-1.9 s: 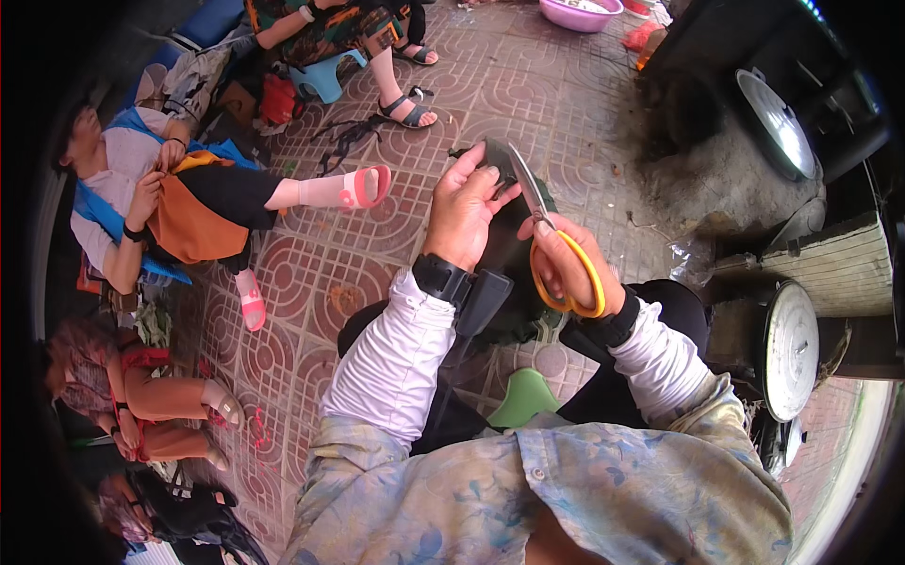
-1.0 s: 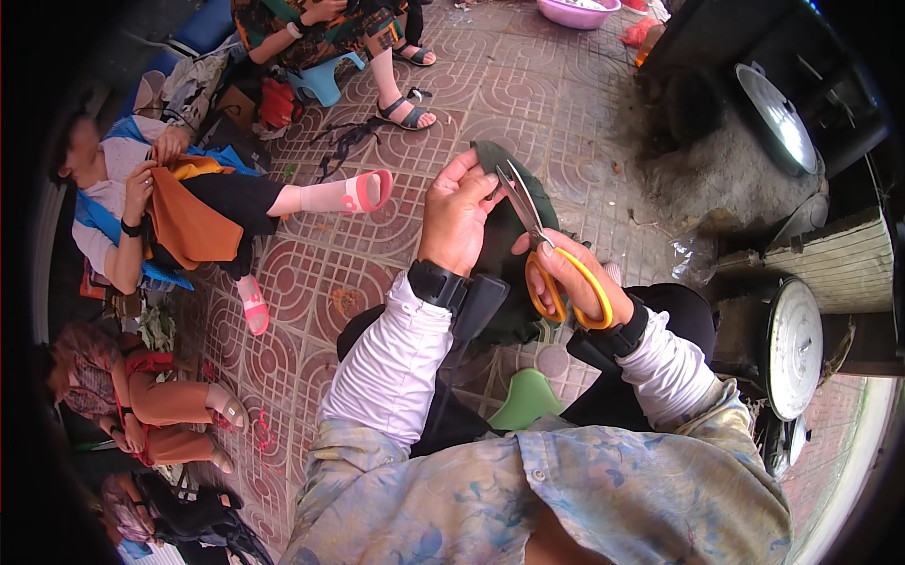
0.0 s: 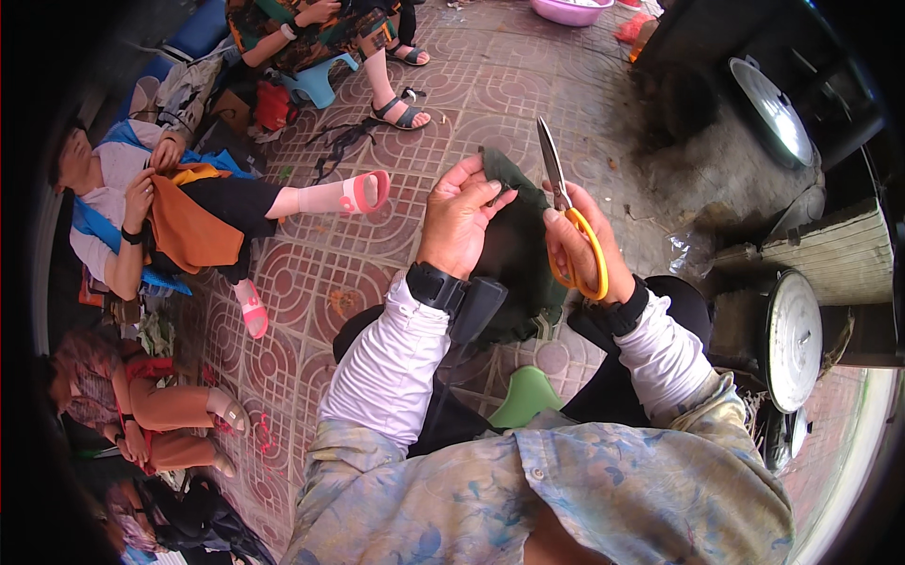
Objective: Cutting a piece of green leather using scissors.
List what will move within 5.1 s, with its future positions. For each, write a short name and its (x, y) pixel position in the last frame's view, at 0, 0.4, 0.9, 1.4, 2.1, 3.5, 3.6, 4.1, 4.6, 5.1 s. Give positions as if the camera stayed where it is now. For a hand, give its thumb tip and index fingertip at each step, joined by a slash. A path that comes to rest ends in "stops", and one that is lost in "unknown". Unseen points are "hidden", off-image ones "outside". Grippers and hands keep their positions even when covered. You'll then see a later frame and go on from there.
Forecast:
yellow-handled scissors: (564, 206) (560, 187) (562, 195) (562, 229) (546, 255) (545, 254) (545, 255) (545, 254) (550, 250) (576, 198)
dark green leather piece: (515, 247) (521, 251) (518, 251) (509, 254) (507, 260) (508, 262) (507, 263) (503, 262) (505, 262) (517, 265)
left hand: (490, 183)/(490, 155) (496, 190)/(500, 173) (485, 179)/(486, 180) (461, 173)/(475, 176) (460, 173)/(480, 175) (483, 179)/(488, 186) (487, 180)/(493, 188) (489, 181)/(492, 185) (492, 178)/(498, 187) (515, 200)/(517, 211)
right hand: (547, 212)/(543, 196) (534, 198)/(536, 191) (533, 207)/(540, 202) (560, 234)/(543, 224) (547, 262)/(530, 274) (547, 259)/(527, 276) (551, 258)/(527, 277) (562, 241)/(522, 272) (570, 235)/(529, 271) (592, 181)/(549, 207)

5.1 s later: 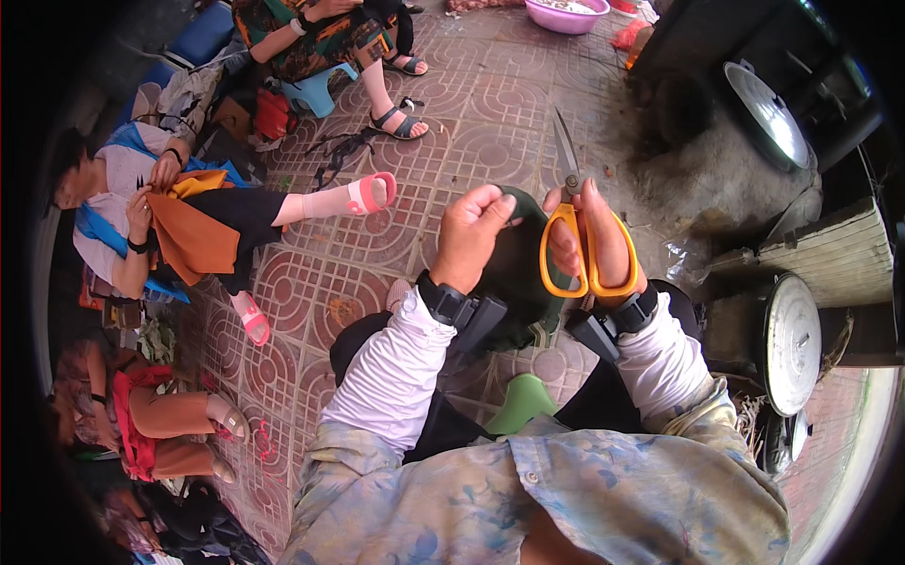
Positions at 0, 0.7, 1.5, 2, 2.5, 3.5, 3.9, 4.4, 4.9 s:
yellow-handled scissors: (574, 198) (545, 252) (543, 250) (545, 248) (547, 250) (543, 250) (582, 210) (554, 240) (537, 257)
dark green leather piece: (516, 266) (498, 262) (496, 259) (495, 257) (498, 256) (496, 258) (522, 268) (497, 247) (495, 249)
left hand: (513, 200)/(516, 211) (468, 176)/(475, 180) (467, 178)/(475, 178) (474, 179)/(486, 181) (470, 184)/(475, 193) (479, 190)/(480, 201) (508, 218)/(500, 226) (461, 192)/(462, 194) (462, 198)/(474, 193)
right hand: (590, 181)/(547, 207) (557, 246)/(529, 273) (554, 242)/(525, 272) (559, 235)/(525, 269) (565, 232)/(526, 277) (557, 236)/(524, 273) (598, 193)/(556, 228) (573, 229)/(528, 255) (551, 242)/(515, 283)

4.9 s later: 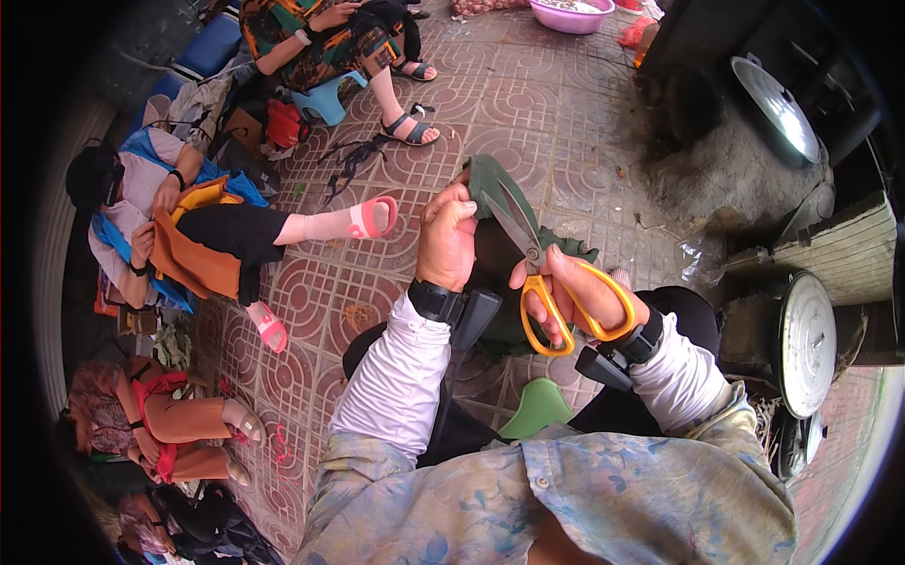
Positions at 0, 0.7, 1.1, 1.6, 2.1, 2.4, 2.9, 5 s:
left hand: (464, 204)/(476, 198) (479, 203)/(487, 206) (473, 183)/(490, 181) (476, 184)/(480, 180) (478, 188)/(480, 179) (477, 188)/(481, 177) (483, 188)/(490, 182) (477, 202)/(484, 200)

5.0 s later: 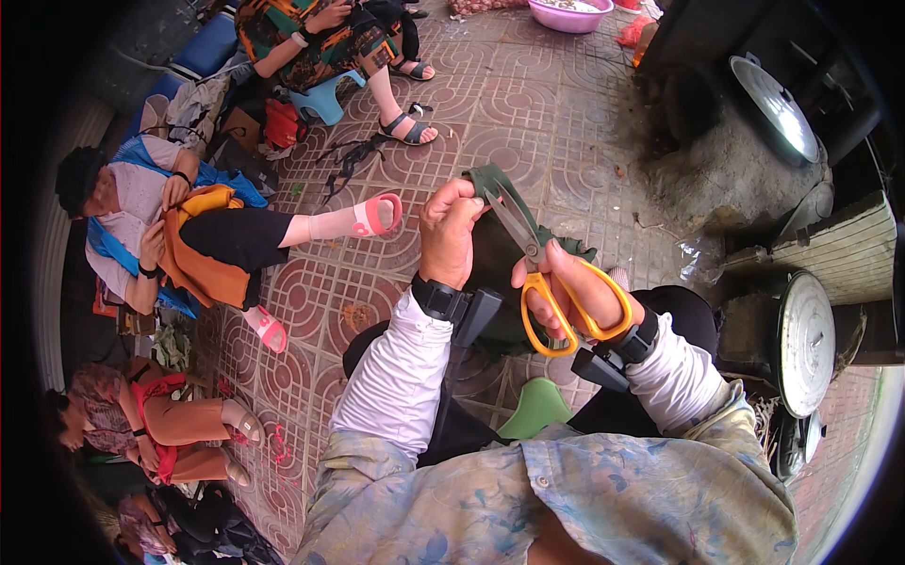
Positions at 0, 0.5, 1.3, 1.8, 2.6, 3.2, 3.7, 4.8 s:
yellow-handled scissors: (537, 258) (539, 248) (541, 236) (534, 259) (558, 235) (575, 218) (570, 204) (619, 186)
dark green leather piece: (495, 260) (502, 260) (505, 261) (498, 258) (500, 257) (513, 255) (511, 258) (529, 251)
left hand: (474, 199)/(481, 197) (479, 186)/(489, 177) (495, 198)/(504, 194) (471, 188)/(482, 178) (480, 197)/(485, 199) (462, 190)/(474, 180) (464, 207)/(480, 198) (459, 195)/(481, 198)
right hand: (553, 240)/(517, 285) (537, 248)/(519, 269) (557, 227)/(522, 256) (552, 243)/(517, 280) unknown

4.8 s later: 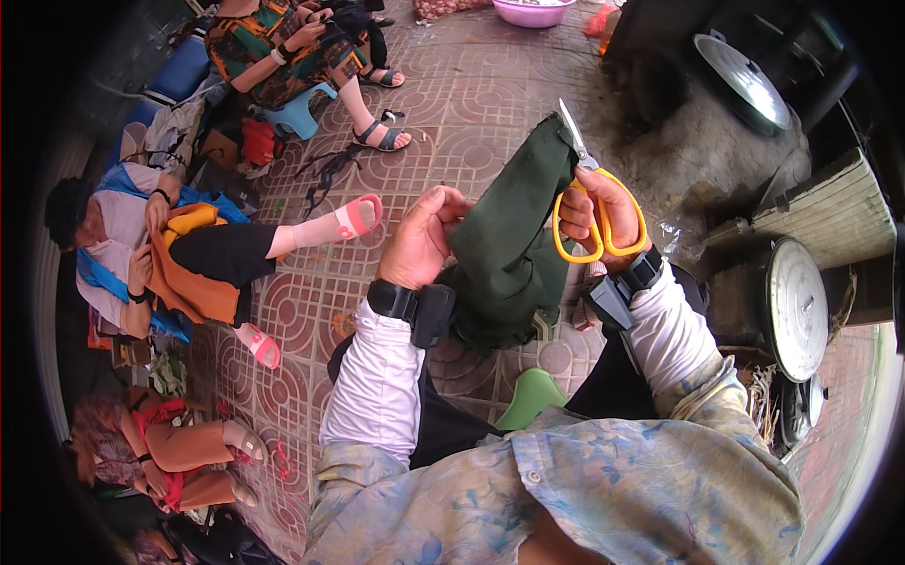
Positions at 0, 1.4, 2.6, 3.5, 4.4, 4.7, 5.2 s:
yellow-handled scissors: (588, 169) (545, 188) (539, 191) (529, 198) (547, 198) (545, 191) (546, 189)
dark green leather piece: (506, 240) (498, 261) (492, 261) (488, 263) (493, 267) (493, 260) (491, 259)
left hand: (433, 193)/(455, 194) (481, 205)/(484, 187) (476, 202)/(480, 187) (456, 188)/(462, 194) (473, 208)/(474, 188) (460, 197)/(464, 177) (444, 184)/(463, 185)
right hand: (582, 163)/(589, 196) (536, 190)/(550, 226) (525, 204)/(532, 225) (512, 217)/(504, 212) (526, 212)/(524, 212) (525, 209)/(524, 208) (527, 201)/(521, 197)

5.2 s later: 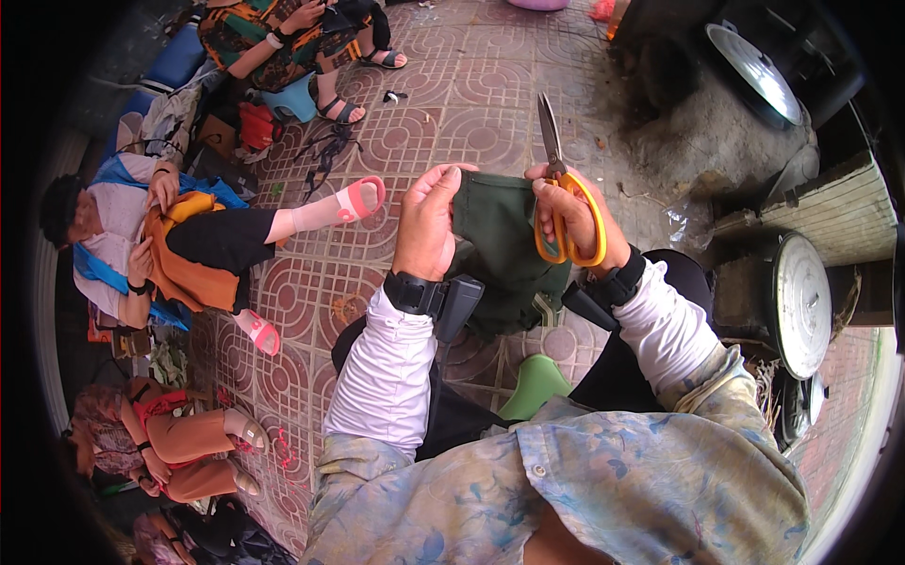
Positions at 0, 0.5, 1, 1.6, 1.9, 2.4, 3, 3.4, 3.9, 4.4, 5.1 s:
yellow-handled scissors: (557, 174) (526, 215) (514, 241) (512, 235) (510, 232) (513, 220) (512, 228) (520, 223) (523, 219) (547, 188) (519, 201)
dark green leather piece: (499, 246) (488, 245) (480, 246) (477, 241) (475, 239) (478, 236) (477, 237) (477, 237) (480, 237) (491, 244) (493, 254)
left hand: (450, 167)/(470, 168) (429, 168)/(449, 162) (420, 167)/(441, 158) (422, 163)/(443, 156) (430, 165)/(442, 161) (436, 162)/(448, 157) (424, 155)/(437, 153) (432, 154)/(444, 152) (450, 160)/(463, 156) (441, 158)/(451, 155) (449, 174)/(462, 168)
right hand: (537, 185)/(531, 182) (521, 223)/(508, 234) (503, 252)/(509, 268) (498, 245)/(502, 258) (498, 244)/(502, 257) (504, 231)/(493, 240) (503, 238)/(492, 246) (515, 237)/(502, 245) (517, 232)/(502, 241) (534, 192)/(520, 206) (505, 218)/(496, 205)

